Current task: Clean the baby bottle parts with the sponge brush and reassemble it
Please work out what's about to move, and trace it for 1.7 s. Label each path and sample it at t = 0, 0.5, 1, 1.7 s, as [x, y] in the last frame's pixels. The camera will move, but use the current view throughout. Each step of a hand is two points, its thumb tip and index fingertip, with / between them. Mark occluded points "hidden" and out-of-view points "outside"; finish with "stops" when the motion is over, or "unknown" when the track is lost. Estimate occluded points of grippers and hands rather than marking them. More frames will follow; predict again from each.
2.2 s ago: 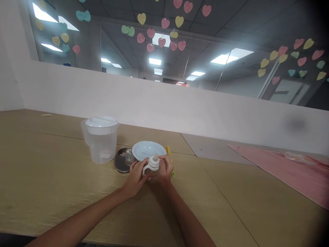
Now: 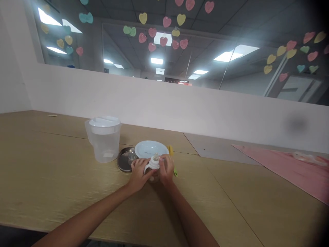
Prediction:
right hand: [161, 159]/[159, 160] [157, 166]/[158, 156] [150, 162]/[154, 150] [154, 160]/[156, 148]

